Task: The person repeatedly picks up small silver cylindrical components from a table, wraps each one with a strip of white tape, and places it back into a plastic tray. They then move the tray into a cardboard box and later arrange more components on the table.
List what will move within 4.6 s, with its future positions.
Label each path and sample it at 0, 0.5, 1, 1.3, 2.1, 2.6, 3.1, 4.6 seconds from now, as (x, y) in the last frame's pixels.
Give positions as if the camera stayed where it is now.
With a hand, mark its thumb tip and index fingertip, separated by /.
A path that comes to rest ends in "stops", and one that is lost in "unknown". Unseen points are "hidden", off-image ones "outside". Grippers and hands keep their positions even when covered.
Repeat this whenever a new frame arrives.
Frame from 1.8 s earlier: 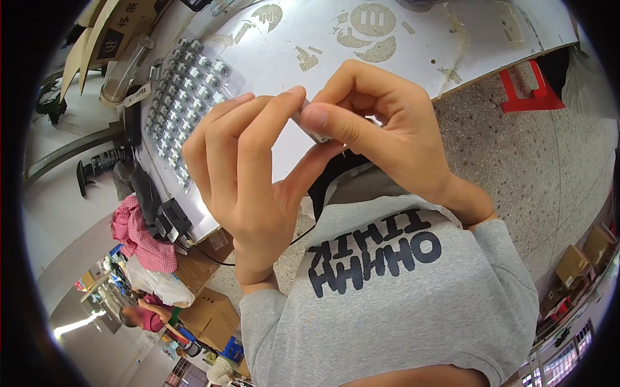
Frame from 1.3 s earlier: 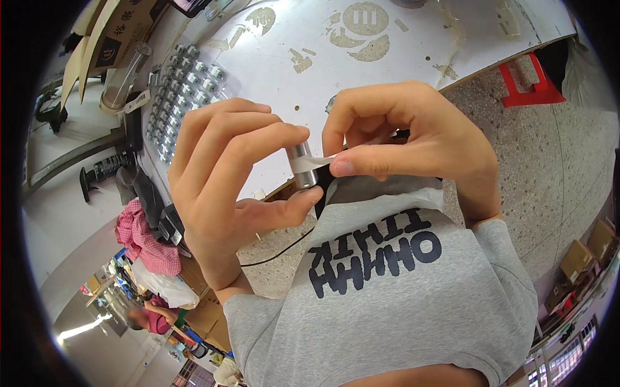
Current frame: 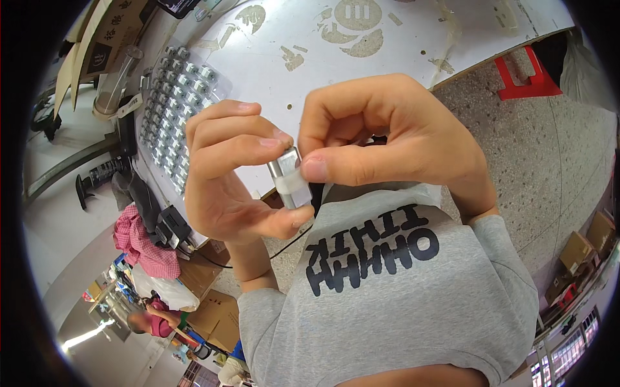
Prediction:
small silver cylindrical motor: (291, 180) (302, 123) (299, 142) (298, 144) (297, 136) (317, 140) (280, 137) hidden
roll of white tape: hidden hidden hidden hidden hidden hidden (318, 160) (456, 103)
left hand: (337, 209)/(275, 142) (319, 174)/(277, 82) (316, 156)/(285, 112) (327, 156)/(287, 116) (322, 162)/(274, 123) (323, 157)/(327, 124) (271, 137)/(300, 107) (232, 113)/(223, 93)
right hand: (309, 173)/(321, 170) (312, 123)/(317, 147) (321, 137)/(327, 137) (330, 134)/(331, 133) (326, 138)/(327, 127) (339, 151)/(329, 145) (338, 196)/(329, 194) unknown

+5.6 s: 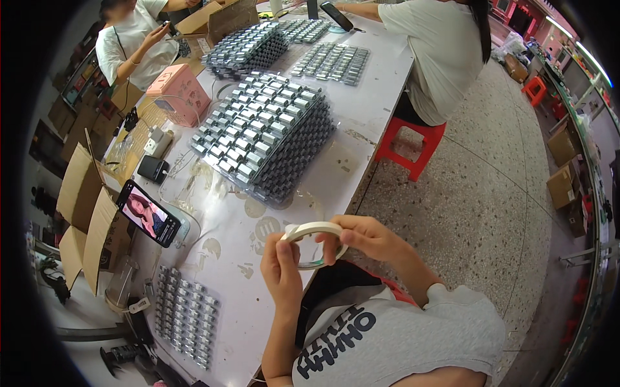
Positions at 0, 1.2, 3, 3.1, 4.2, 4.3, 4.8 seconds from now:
roll of white tape: (315, 245) (316, 257) (310, 280) (306, 281) (302, 300) (299, 297) (320, 287)
left hand: (284, 240)/(298, 240) (255, 230)/(265, 232) (185, 284)/(185, 271) (215, 290)/(201, 269) (227, 290)/(227, 293) (220, 291)/(223, 296) (240, 291)/(253, 278)
right hand: (344, 234)/(321, 242) (319, 255)/(309, 249) (253, 264)/(247, 261) (252, 266)/(246, 264) (253, 282)/(272, 306) (255, 286)/(270, 308) (271, 292)/(269, 296)

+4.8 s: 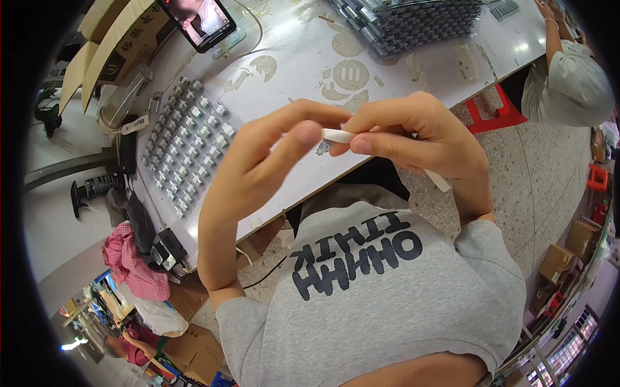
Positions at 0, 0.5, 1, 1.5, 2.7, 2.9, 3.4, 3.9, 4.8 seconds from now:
roll of white tape: (436, 179) (441, 162) (463, 95) (449, 97) (442, 91) (455, 74) hidden hidden (449, 81)
clear tray of white-taped motors: (186, 145) (186, 145) (186, 145) (186, 145) (186, 145) (186, 145) (186, 145) (198, 138) (200, 137)
left hand: (317, 123)/(336, 115) (320, 118)/(312, 114) (379, 81)/(368, 92) (370, 82)/(354, 81) (202, 47)/(179, 30) (198, 58)/(168, 43) (136, 169)/(118, 163) (159, 185)/(159, 189) (158, 181)/(166, 182)
right hand: (360, 148)/(347, 151) (379, 131)/(381, 131) (419, 78)/(442, 89) (404, 82)/(422, 77) (422, 41)/(422, 50) (386, 50)/(392, 52) (374, 55)/(387, 58) (238, 92)/(238, 82) (220, 87)/(232, 92)

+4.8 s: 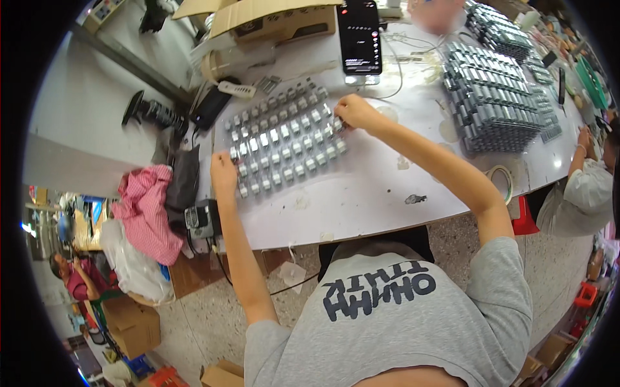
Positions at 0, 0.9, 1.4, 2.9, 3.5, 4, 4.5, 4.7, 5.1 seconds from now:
clear tray of white-taped motors: (286, 138) (288, 144) (287, 142) (252, 113) outside outside outside (281, 1) (279, 12)
left hand: (224, 152)/(229, 158) (225, 153)/(236, 162) (224, 155)/(235, 164) (199, 147)/(209, 157) outside/(193, 9) outside/(234, 7) (241, 1)/(242, 13) (249, 13)/(249, 18) (249, 24)/(248, 28)
right hand: (335, 109)/(340, 118) (384, 60)/(371, 49) (348, 127)/(345, 115) (323, 88)/(327, 91) outside outside outside outside outside

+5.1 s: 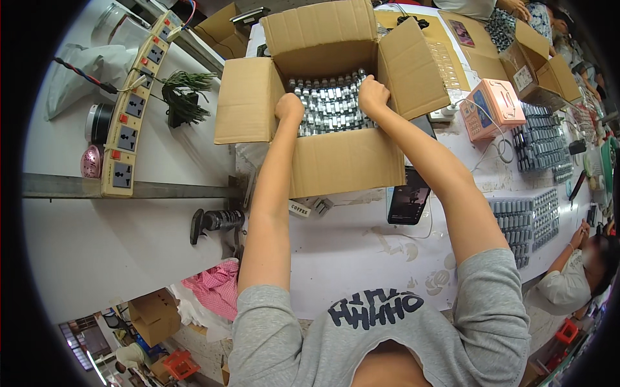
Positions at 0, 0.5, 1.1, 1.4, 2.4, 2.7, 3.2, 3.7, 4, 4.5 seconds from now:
clear tray of bare silver motors: (512, 227) (512, 227) (512, 227) (512, 227) (512, 227) (512, 227) (512, 227) (501, 228) (498, 224) (502, 229)
left hand: (293, 101)/(291, 103) (299, 109)/(292, 104) (300, 114)/(297, 114) (292, 112)/(289, 109) (353, 276)/(354, 266) (357, 273)/(361, 266) (464, 286)/(471, 286) (469, 228)/(460, 226) (471, 225)/(461, 226) (479, 225)/(475, 228)
right hand: (367, 85)/(370, 84) (368, 99)/(368, 95) (365, 109)/(367, 103) (344, 111)/(344, 103) (385, 318)/(386, 314) (387, 311)/(389, 310) (439, 332)/(442, 336) (535, 229)/(536, 224) (531, 219)/(532, 218) (535, 221)/(533, 220)

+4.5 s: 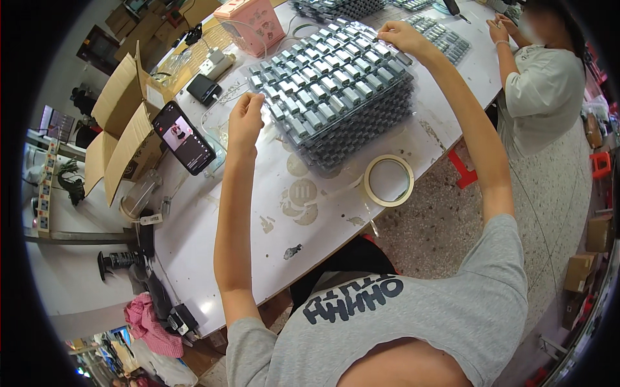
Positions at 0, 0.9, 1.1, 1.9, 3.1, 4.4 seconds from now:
clear tray of bare silver motors: (327, 77) (320, 76) (311, 76) (226, 211) (198, 248) (192, 245)
left hand: (261, 95)/(265, 102) (243, 80)/(249, 86) (230, 81)/(237, 86) (167, 240)/(173, 248) (173, 270)/(178, 273) (170, 269)/(163, 268)
right hand: (377, 37)/(379, 40) (370, 22)/(369, 22) (358, 16)/(360, 19) (255, 133)/(262, 134) (212, 206)/(215, 205) (213, 206)/(219, 201)

